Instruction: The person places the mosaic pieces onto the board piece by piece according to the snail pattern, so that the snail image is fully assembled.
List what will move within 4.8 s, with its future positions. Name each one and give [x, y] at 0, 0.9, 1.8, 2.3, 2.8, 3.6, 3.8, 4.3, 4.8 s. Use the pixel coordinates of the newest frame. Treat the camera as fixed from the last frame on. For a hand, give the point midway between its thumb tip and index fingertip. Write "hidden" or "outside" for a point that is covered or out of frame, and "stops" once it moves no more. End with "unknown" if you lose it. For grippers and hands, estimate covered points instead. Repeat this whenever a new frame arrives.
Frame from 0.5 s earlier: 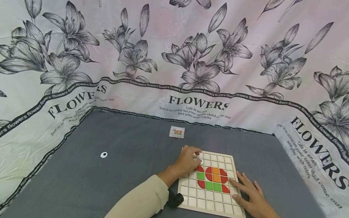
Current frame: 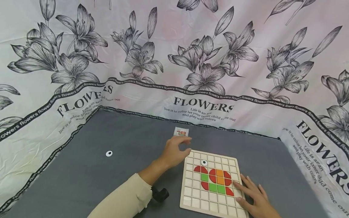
round white eye piece with black pupil: [109, 153] [109, 153] [109, 153] [112, 154] [121, 150] [163, 147] [174, 148] [193, 152] [197, 158]
left hand: [194, 143] [139, 138] [110, 148] [116, 150] [125, 147] [168, 145] [179, 146] [198, 149] [203, 155]

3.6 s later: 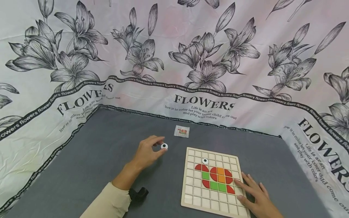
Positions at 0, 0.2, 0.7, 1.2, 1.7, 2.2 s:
round white eye piece with black pupil: [164, 146] [175, 147] [194, 151] [198, 157] [198, 159] [199, 160]
left hand: [169, 144] [180, 144] [199, 148] [204, 154] [202, 155] [199, 152]

